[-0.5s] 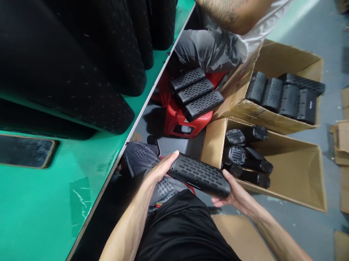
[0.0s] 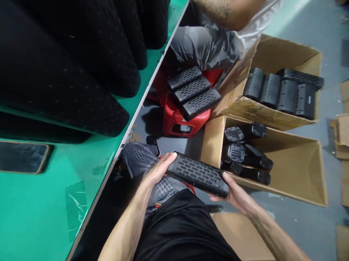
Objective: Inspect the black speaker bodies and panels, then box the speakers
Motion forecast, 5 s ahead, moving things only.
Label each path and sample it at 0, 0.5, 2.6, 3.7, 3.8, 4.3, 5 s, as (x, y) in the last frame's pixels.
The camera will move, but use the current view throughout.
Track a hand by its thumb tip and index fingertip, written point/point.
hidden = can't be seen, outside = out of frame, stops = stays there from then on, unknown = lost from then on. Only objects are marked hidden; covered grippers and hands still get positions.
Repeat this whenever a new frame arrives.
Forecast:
black perforated speaker body: (198, 175) (208, 168) hidden hidden hidden hidden hidden
right hand: (219, 173)/(208, 178) (237, 178)/(225, 171) outside outside outside outside/(6, 258) outside/(7, 257)

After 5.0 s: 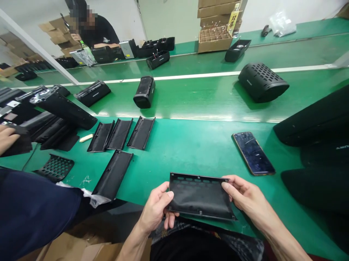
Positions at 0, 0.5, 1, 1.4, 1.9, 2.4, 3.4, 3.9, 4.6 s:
black curved speaker panel: (200, 196) (200, 192) (198, 188) (197, 187) (198, 186) (198, 187) (198, 189) stops
left hand: (174, 190)/(176, 194) (175, 196)/(176, 189) (174, 196)/(175, 189) (174, 191)/(175, 183) (173, 192)/(176, 186) (175, 193)/(176, 189) (173, 194)/(177, 185) (176, 197)/(179, 190) (173, 197)/(179, 192)
right hand: (222, 182)/(221, 183) (225, 179)/(220, 174) (221, 183)/(217, 179) stops

